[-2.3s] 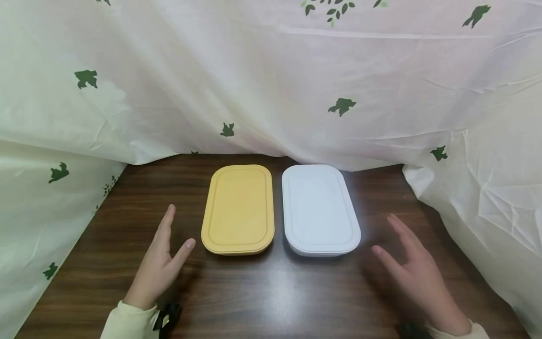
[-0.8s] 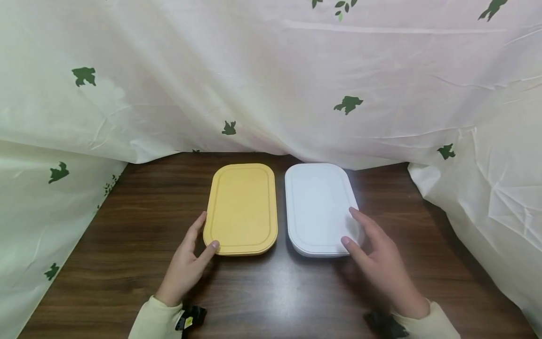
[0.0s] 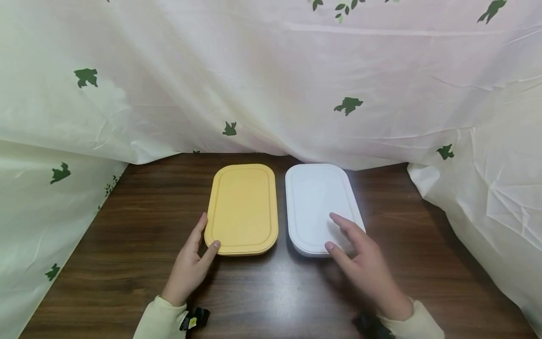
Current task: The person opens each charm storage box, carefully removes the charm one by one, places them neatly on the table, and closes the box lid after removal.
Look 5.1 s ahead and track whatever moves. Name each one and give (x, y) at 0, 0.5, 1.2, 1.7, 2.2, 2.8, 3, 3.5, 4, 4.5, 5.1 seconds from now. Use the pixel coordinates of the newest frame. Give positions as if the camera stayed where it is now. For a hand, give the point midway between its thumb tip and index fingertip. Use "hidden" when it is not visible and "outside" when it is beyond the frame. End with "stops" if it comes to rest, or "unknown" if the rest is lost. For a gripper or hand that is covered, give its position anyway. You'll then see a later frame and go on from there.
right hand: (334, 232) (322, 236) (301, 241) (288, 242) (277, 244) stops

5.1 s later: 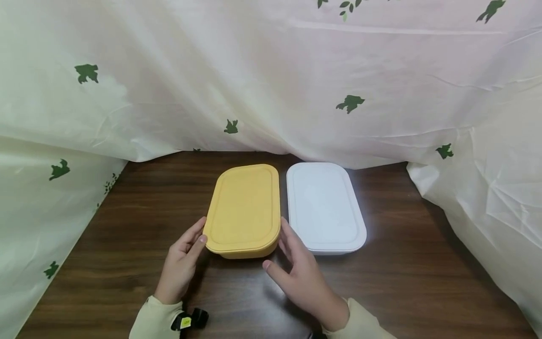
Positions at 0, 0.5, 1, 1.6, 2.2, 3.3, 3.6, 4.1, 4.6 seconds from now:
yellow box lid: (244, 208) (245, 207) (246, 209) (245, 210) (245, 207) (245, 207) (245, 206) (237, 202) (224, 201)
right hand: (276, 240) (276, 240) (277, 244) (274, 247) (276, 242) (271, 245) (270, 244) (256, 239) (235, 241)

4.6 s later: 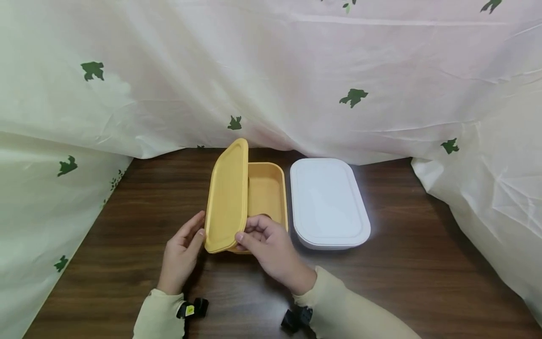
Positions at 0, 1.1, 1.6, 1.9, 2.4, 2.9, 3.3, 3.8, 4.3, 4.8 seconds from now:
yellow box lid: (228, 197) (208, 203) (209, 200) (209, 203) (191, 217) (181, 215) (178, 217) (179, 219) (183, 222) (186, 217)
left hand: (205, 223) (210, 227) (203, 224) (190, 226) (158, 228) (135, 233) (128, 236) (134, 239) (141, 239) (145, 235)
right hand: (239, 235) (212, 249) (205, 253) (195, 256) (204, 266) (209, 277) (213, 263) (211, 261) (207, 259) (208, 254)

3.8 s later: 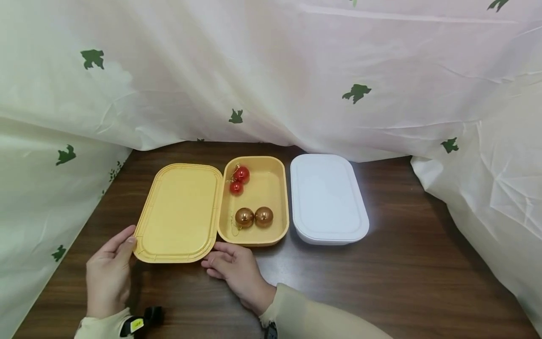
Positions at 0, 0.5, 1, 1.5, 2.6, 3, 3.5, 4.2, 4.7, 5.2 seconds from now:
yellow box lid: (180, 212) (183, 215) (186, 210) (191, 209) stops
left hand: (133, 231) (140, 231) (144, 228) (147, 231) (145, 227) (161, 225) (193, 228) (245, 236) (261, 236) (286, 243)
right hand: (211, 254) (207, 253) (207, 248) (208, 255) (203, 269) (210, 270) (231, 265) (273, 250) (301, 240) (316, 230)

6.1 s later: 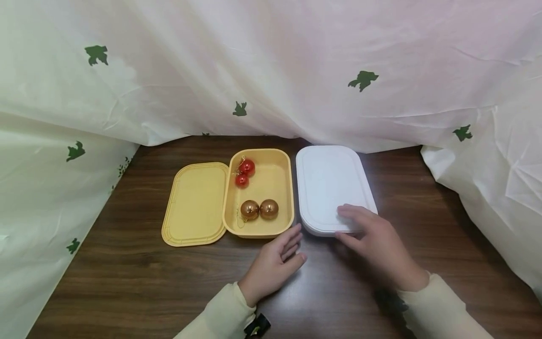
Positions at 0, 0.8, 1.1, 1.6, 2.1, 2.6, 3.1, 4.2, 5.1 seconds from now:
white box lid: (335, 188) (336, 189) (336, 189) (338, 189) (339, 188) (340, 186) (340, 183) (344, 182) (341, 169)
left hand: (308, 242) (313, 238) (313, 238) (313, 237) (316, 235) (318, 217) (323, 216) (333, 217) (346, 222)
right hand: (342, 226) (342, 234) (343, 234) (345, 234) (346, 232) (350, 231) (350, 230) (321, 200) (338, 180)

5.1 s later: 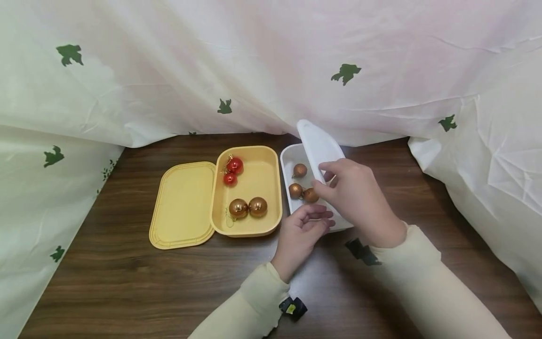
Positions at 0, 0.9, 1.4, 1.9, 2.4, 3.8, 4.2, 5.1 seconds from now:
white box lid: (326, 166) (339, 159) (353, 156) (375, 163) (391, 167) (397, 190) (395, 192) (393, 194)
white storage box: (317, 189) (317, 189) (317, 189) (317, 189) (317, 189) (322, 184) (326, 184) (327, 184)
left hand: (333, 218) (370, 217) (377, 216) (390, 223) (393, 226) (330, 229) (332, 228) (334, 228)
right hand: (323, 177) (348, 162) (366, 160) (409, 170) (440, 171) (441, 200) (443, 206) (439, 210)

